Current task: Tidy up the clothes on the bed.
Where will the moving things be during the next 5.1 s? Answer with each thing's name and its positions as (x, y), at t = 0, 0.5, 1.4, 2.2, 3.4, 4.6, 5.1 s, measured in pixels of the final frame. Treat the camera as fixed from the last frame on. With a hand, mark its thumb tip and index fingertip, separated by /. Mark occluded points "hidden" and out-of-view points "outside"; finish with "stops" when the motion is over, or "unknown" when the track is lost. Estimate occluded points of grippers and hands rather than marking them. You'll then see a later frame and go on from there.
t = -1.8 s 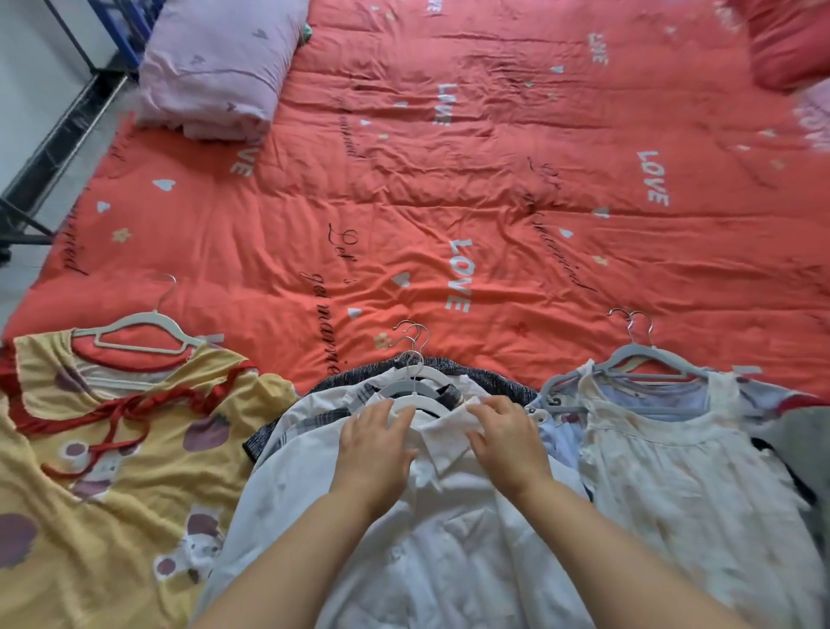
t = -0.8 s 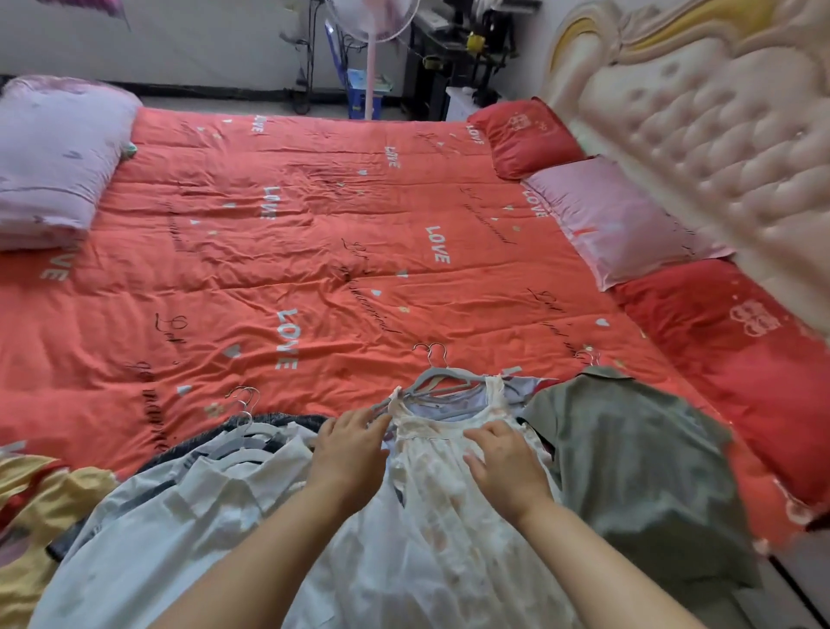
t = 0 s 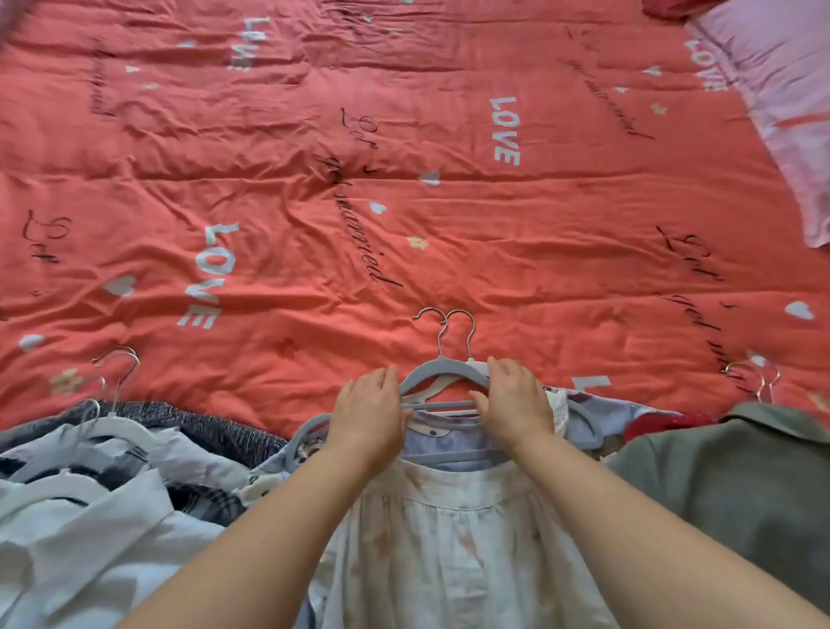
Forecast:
cream floral sleeveless dress on hanger: (454, 545) (460, 545) hidden hidden hidden outside outside
blue cartoon-print nightshirt on hanger: (447, 444) (450, 439) outside hidden hidden outside outside

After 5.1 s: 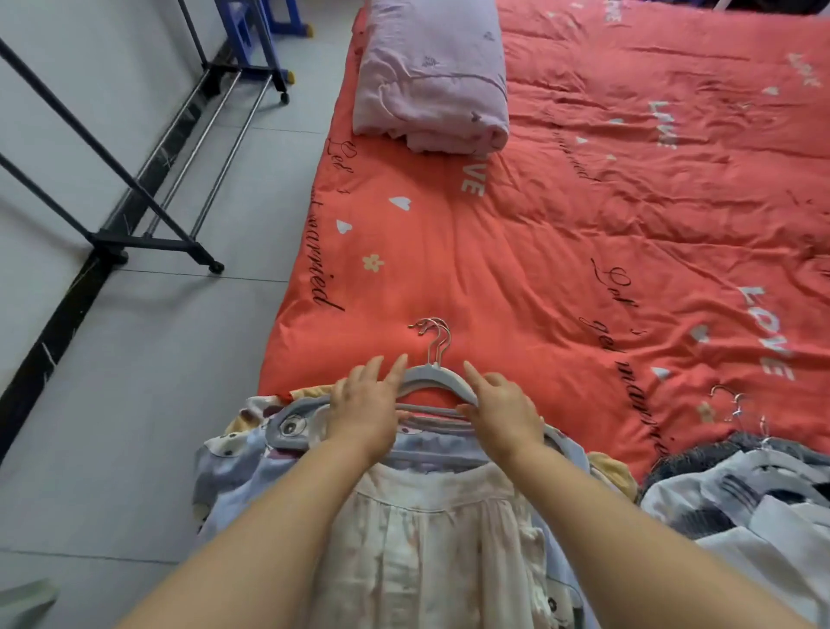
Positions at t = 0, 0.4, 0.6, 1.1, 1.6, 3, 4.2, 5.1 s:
cream floral sleeveless dress on hanger: (428, 551) (419, 576) stops
blue cartoon-print nightshirt on hanger: (253, 486) (595, 561) stops
bunch of white and plaid shirts on hangers: (765, 545) (765, 545) (765, 545) (765, 545) (765, 545) outside outside hidden
left hand: (398, 398)/(401, 343) (432, 448)/(431, 395) (474, 488)/(478, 424) outside unknown
right hand: (461, 397)/(465, 354) (495, 460)/(501, 417) (530, 501)/(530, 461) outside unknown

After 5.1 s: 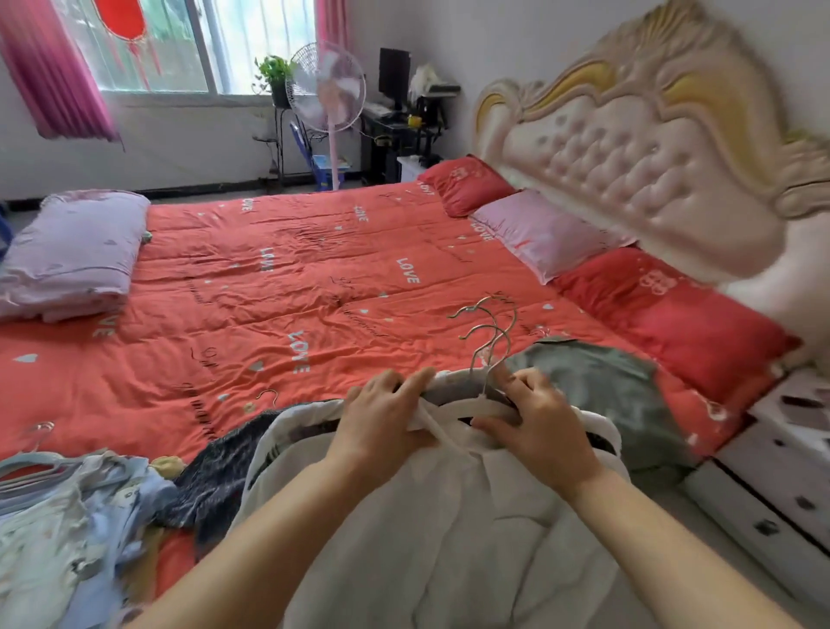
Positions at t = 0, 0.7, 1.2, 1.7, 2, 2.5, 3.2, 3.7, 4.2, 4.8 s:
bunch of white and plaid shirts on hangers: (447, 538) (718, 552) (539, 386) (489, 351) (463, 383) (469, 409) stops
olive green shirt and red garment on hangers: (603, 396) (603, 396) (603, 396) (603, 396) (603, 396) (603, 396) (603, 396) (603, 396) (603, 396) (583, 428)
left hand: (443, 425)/(439, 353) (656, 423)/(630, 347) (511, 319)/(499, 280) (460, 316)/(446, 289) (434, 354)/(419, 329) (439, 390)/(420, 366) (497, 333)/(486, 319) (565, 323)/(555, 309) (548, 339)/(536, 332) (538, 349)/(528, 344)
right hand: (475, 424)/(480, 372) (694, 409)/(693, 350) (534, 315)/(531, 285) (472, 310)/(465, 289) (447, 343)/(444, 321) (447, 367)/(446, 355) (516, 335)/(514, 322) (600, 326)/(599, 315) (574, 336)/(573, 328) (565, 352)/(558, 337)

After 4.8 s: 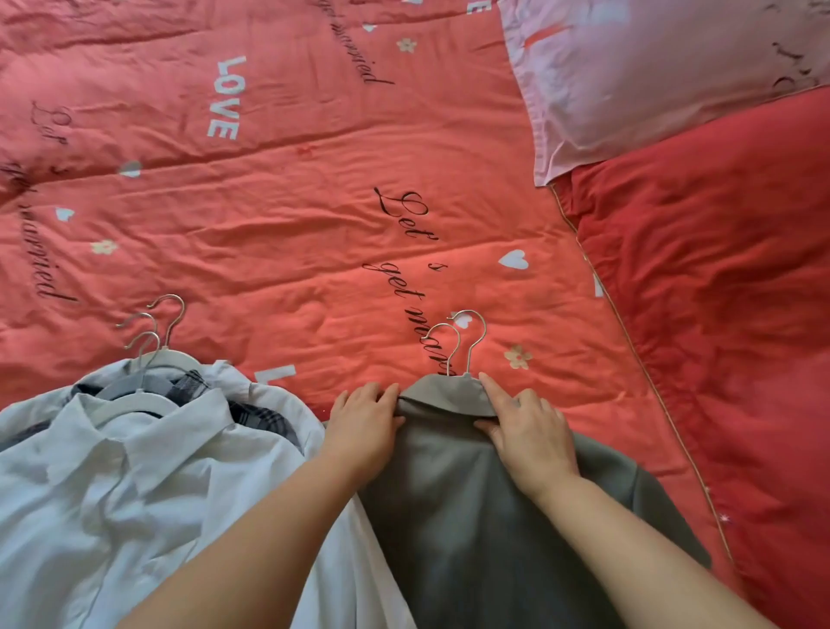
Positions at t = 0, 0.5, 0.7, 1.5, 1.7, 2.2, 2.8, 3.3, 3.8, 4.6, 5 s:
olive green shirt and red garment on hangers: (486, 532) (518, 591) outside hidden hidden hidden hidden hidden outside outside outside
left hand: (402, 406)/(398, 373) (433, 401)/(459, 370) (469, 413)/(512, 347) unknown
right hand: (472, 426)/(479, 372) (562, 465)/(567, 374) (714, 539)/(809, 372) unknown

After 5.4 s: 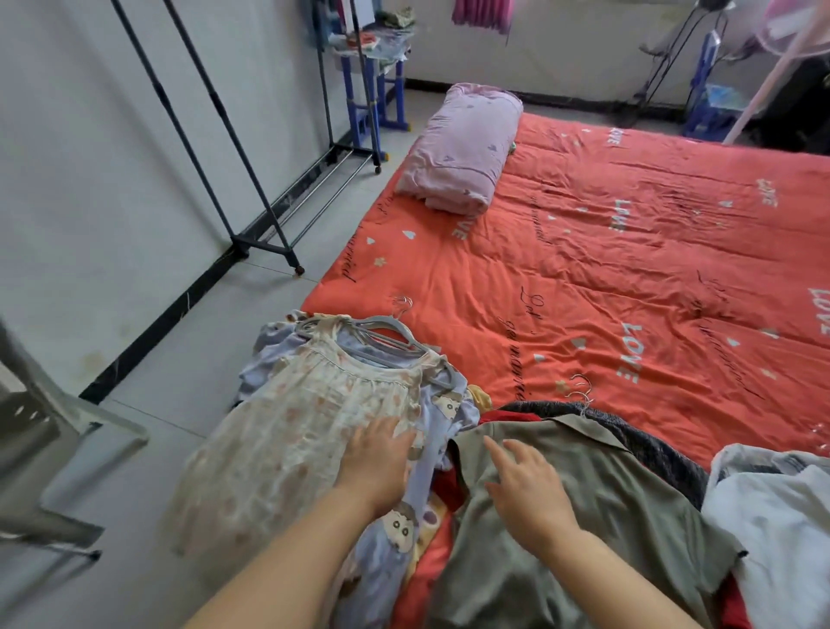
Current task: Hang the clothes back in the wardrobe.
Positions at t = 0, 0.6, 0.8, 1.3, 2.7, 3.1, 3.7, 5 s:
cream floral sleeveless dress on hanger: (298, 447) (298, 447) (298, 447) (354, 439) (83, 461) outside hidden hidden
left hand: (407, 453)/(417, 419) (274, 413)/(294, 382) (282, 391)/(299, 364) (337, 367)/(342, 337) outside unknown
right hand: (485, 471)/(482, 426) (354, 426)/(366, 392) (362, 399)/(372, 371) (395, 353)/(405, 332) outside unknown

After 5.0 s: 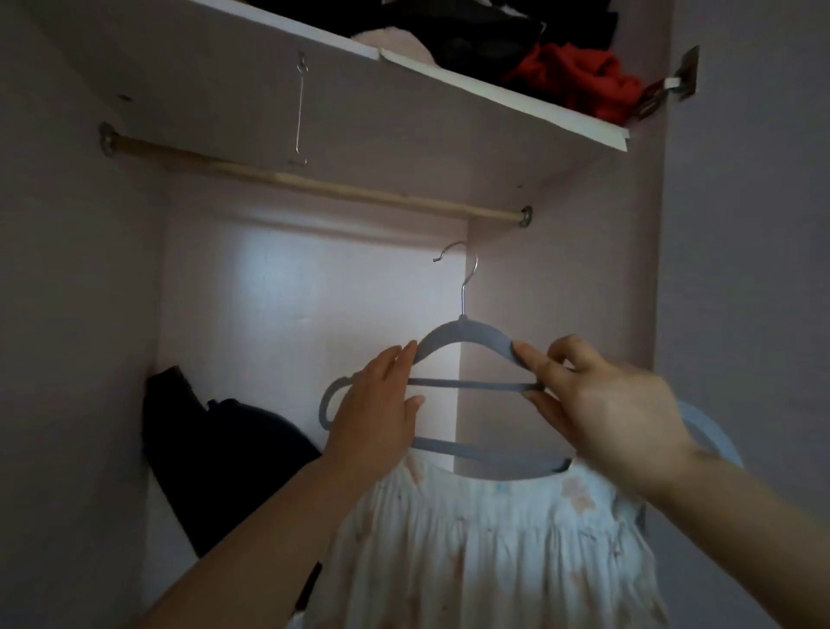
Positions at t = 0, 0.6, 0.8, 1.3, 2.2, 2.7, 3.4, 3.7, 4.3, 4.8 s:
cream floral sleeveless dress on hanger: (486, 558) (477, 378) (489, 356) (507, 355) (492, 452) (492, 452) hidden hidden hidden hidden
left hand: (422, 387)/(412, 331) (446, 323)/(437, 290) (475, 326)/(467, 295) (504, 332)/(497, 301) (475, 452)/(467, 420) outside unknown
right hand: (537, 399)/(529, 351) (497, 262)/(496, 239) (505, 253)/(503, 236) (520, 272)/(514, 252) (521, 437)/(513, 416) outside unknown

